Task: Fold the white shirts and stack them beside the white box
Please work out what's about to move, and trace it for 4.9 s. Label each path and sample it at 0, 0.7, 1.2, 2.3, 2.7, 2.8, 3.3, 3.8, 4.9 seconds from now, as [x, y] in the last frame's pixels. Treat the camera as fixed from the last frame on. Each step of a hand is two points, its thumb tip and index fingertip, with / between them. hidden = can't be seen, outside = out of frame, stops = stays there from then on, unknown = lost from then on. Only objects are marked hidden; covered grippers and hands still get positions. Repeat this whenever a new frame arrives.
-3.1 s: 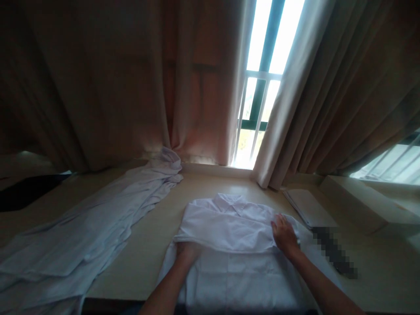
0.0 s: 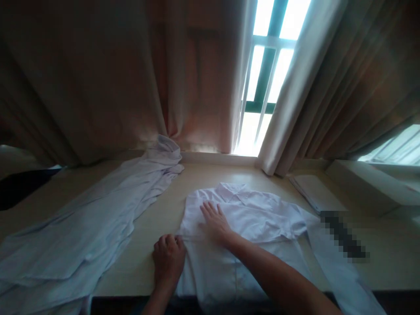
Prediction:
white long-sleeved shirt: [241, 243] [245, 242] [243, 239] [243, 242] [243, 243] [244, 244] [244, 242] [240, 233] [247, 235]
left hand: [180, 237]/[176, 239] [199, 213]/[198, 205] [207, 211]/[203, 200] [200, 226]/[191, 211] [200, 225]/[193, 211] [200, 225]/[194, 212] [201, 224]/[195, 212] [306, 239]/[293, 218] [307, 241]/[292, 234]
right hand: [201, 223]/[202, 206] [301, 229]/[295, 220] [297, 224]/[296, 217] [280, 230]/[278, 219] [300, 232]/[297, 221] [311, 234]/[313, 225] outside/[353, 309] outside [335, 141]/[336, 137]

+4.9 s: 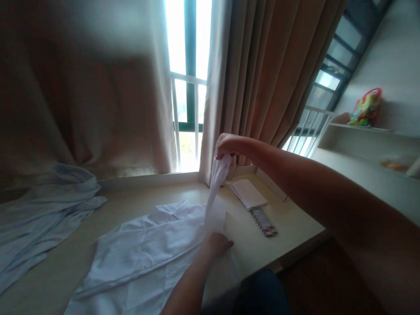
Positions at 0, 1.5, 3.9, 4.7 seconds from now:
white long-sleeved shirt: [161, 261] [150, 279] [172, 262] [175, 264]
left hand: [233, 242]/[225, 240] [109, 272]/[98, 281] [115, 254]/[109, 256] [120, 249]/[109, 246]
right hand: [218, 159]/[220, 155] [58, 248]/[84, 242] [224, 226]/[228, 232] unknown

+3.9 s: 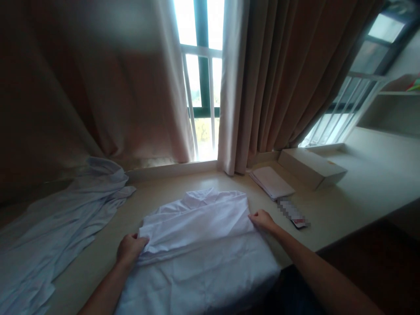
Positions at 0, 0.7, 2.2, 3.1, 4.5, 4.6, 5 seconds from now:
white long-sleeved shirt: [200, 249] [203, 250] hidden [207, 247] [205, 243] stops
left hand: [148, 239]/[144, 239] [152, 234]/[142, 231] unknown

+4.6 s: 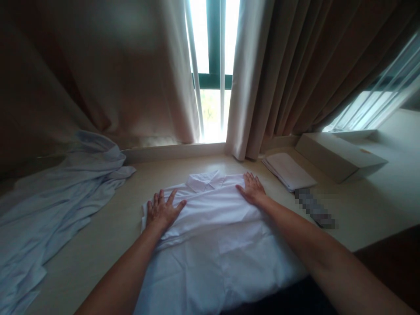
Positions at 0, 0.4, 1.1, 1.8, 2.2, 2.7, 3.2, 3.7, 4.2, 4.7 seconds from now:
white long-sleeved shirt: [211, 233] [211, 230] [207, 231] [208, 238] [210, 241] [212, 243] [207, 242] [206, 240] [206, 242] [210, 244]
left hand: [184, 201]/[174, 190] [188, 197]/[183, 187] [175, 204]/[170, 192] [175, 231]/[163, 213] unknown
right hand: [237, 185]/[244, 175] [237, 186]/[244, 175] [237, 188]/[243, 176] [213, 218]/[223, 200] [251, 221]/[264, 204] [251, 220]/[259, 205] [251, 220]/[258, 206] [257, 218]/[262, 207] [257, 220]/[261, 207] [256, 222]/[262, 206]

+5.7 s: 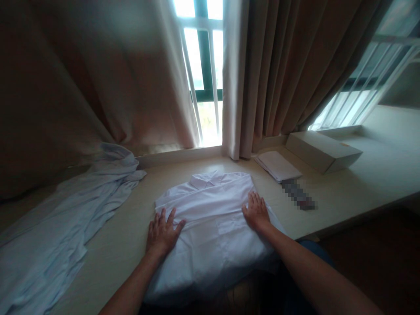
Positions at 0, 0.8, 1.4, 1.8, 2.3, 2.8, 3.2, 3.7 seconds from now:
right hand: [246, 206]/[250, 194] [245, 206]/[250, 195] [203, 207]/[207, 195] [234, 187]/[241, 179] [237, 187]/[244, 178] [237, 186]/[243, 178] [224, 181]/[229, 174] [242, 205]/[243, 193]

